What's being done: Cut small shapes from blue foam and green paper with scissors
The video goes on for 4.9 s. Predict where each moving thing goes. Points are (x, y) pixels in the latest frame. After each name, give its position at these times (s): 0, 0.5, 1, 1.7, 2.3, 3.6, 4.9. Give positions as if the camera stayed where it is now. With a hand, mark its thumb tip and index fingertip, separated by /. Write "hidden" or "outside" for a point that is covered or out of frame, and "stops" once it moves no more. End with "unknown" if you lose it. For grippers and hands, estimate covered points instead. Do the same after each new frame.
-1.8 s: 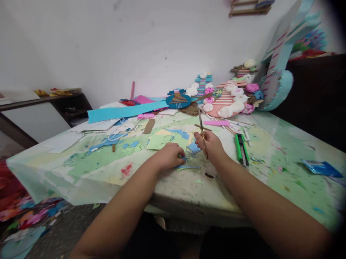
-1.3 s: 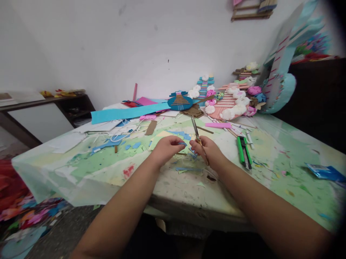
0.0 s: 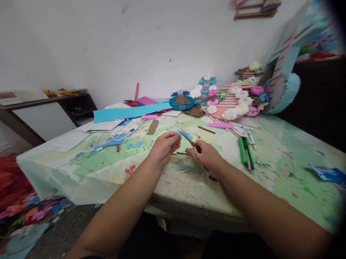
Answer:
gold-handled scissors: (193, 145) (191, 145) (191, 145) (190, 145) (190, 145) (189, 147) (199, 140)
tiny blue foam cutout: (178, 136) (182, 138) (185, 140) (184, 140) (183, 138) (181, 137) (178, 135)
left hand: (181, 135)/(178, 135) (185, 137)/(181, 139) (188, 139)/(183, 140) (185, 141)/(183, 143) (184, 136)/(186, 142) (182, 136)/(179, 146) (180, 137)/(179, 140)
right hand: (186, 150)/(196, 152) (182, 151)/(193, 153) (184, 150)/(192, 153) (182, 151)/(190, 152) (182, 151)/(190, 153) (182, 153)/(189, 155) (193, 142)/(198, 147)

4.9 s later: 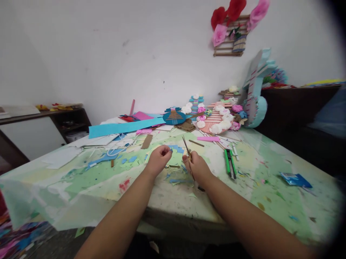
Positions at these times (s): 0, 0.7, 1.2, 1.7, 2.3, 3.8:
gold-handled scissors: (189, 153) (192, 154) (198, 145) (197, 141) (197, 135) (219, 151)
left hand: (172, 151)/(171, 154) (165, 149)/(167, 153) (124, 144)/(123, 146) (123, 153)/(124, 154) (139, 154)/(139, 150) (249, 217)/(243, 223)
right hand: (183, 156)/(188, 160) (186, 154)/(190, 160) (193, 148)/(197, 155) unknown

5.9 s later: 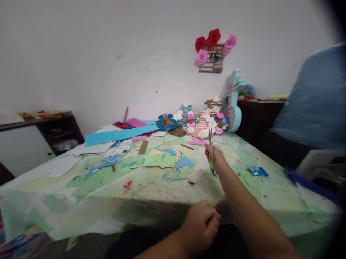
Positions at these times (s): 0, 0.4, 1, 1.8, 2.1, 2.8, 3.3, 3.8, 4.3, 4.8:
gold-handled scissors: (210, 145) (208, 147) (205, 151) (205, 152) (201, 152) (208, 150) (192, 160) stops
notched blue foam sheet: (185, 163) (185, 163) (190, 156) (190, 157) (188, 158) (190, 150) (173, 142) (178, 144) stops
left hand: (215, 213)/(217, 220) (183, 158)/(181, 155) (188, 158)/(186, 157) (189, 153)/(187, 154) (188, 155)/(186, 153) (193, 158)/(192, 158) (179, 146)/(177, 147) (184, 150)/(183, 150) stops

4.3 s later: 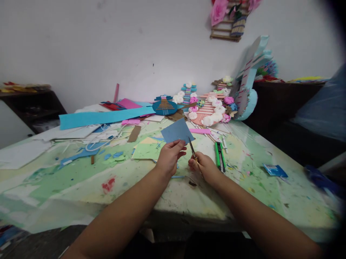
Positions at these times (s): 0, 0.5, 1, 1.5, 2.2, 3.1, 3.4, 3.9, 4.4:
gold-handled scissors: (194, 154) (193, 154) (193, 155) (193, 155) (193, 155) (199, 149) (211, 144) (209, 143) (197, 154)
notched blue foam sheet: (177, 133) (176, 132) (176, 132) (177, 132) (177, 131) (173, 129) (194, 144) (193, 139) (182, 129)
left hand: (185, 141)/(183, 142) (184, 140)/(183, 141) (184, 141)/(183, 142) (185, 141)/(182, 142) (185, 141)/(182, 141) (180, 138)/(177, 138) (189, 152)/(189, 152) (188, 148)/(187, 151) (178, 137)/(179, 141)
right hand: (188, 160)/(192, 164) (188, 160)/(192, 165) (188, 160)/(192, 166) (188, 161)/(191, 166) (187, 163)/(191, 166) (194, 157)/(195, 161) (196, 150)/(199, 150) (200, 148)/(204, 151) (195, 161)/(197, 168)

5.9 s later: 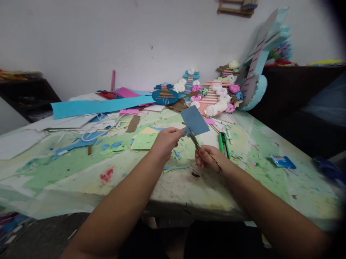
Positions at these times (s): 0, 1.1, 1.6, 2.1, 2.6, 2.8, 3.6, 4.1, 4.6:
gold-handled scissors: (197, 145) (196, 145) (196, 145) (198, 143) (199, 143) (199, 146) (206, 158) stops
notched blue foam sheet: (195, 120) (198, 125) (197, 123) (183, 151) stops
small blue foam square: hidden (189, 135) (189, 135) (186, 131) (188, 135) (190, 138) (196, 143) (196, 144) (199, 144)
left hand: (187, 130)/(182, 137) (190, 133)/(184, 140) (190, 133)/(185, 138) (188, 131)/(186, 134) (189, 133)/(188, 135) (191, 136)/(189, 137) (199, 142)/(196, 143) (197, 142)/(197, 144) (201, 143)/(200, 145)
right hand: (199, 149)/(197, 159) (193, 152)/(199, 160) (192, 154)/(197, 159) (194, 148)/(202, 155) (206, 151)/(207, 154) (202, 145)/(200, 139) (199, 144)/(198, 143) (198, 147)/(197, 148) (199, 145)/(202, 146)

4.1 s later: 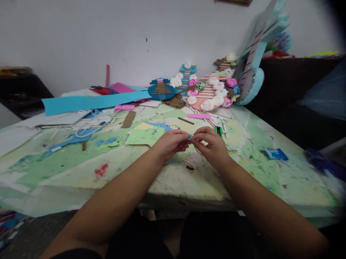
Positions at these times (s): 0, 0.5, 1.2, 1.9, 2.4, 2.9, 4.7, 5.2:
gold-handled scissors: (199, 150) (199, 150) (199, 150) (199, 150) (199, 150) (199, 150) (196, 135) (193, 141)
small blue foam square: (190, 137) (193, 137) (193, 137) (195, 140) (193, 140) (194, 137) (181, 126) (182, 126)
left hand: (191, 135)/(191, 138) (195, 136)/(194, 138) (194, 136)/(195, 139) (196, 142)/(197, 144) (195, 142)/(192, 133) (194, 134)/(193, 137) (182, 126)/(177, 126) (182, 127)/(178, 127)
right hand: (192, 140)/(192, 141) (193, 138)/(197, 139) (194, 138)/(204, 137) (195, 140)/(205, 136) (195, 141)/(205, 138) (196, 137)/(203, 132) (193, 139)/(199, 143) (186, 151)/(190, 137)

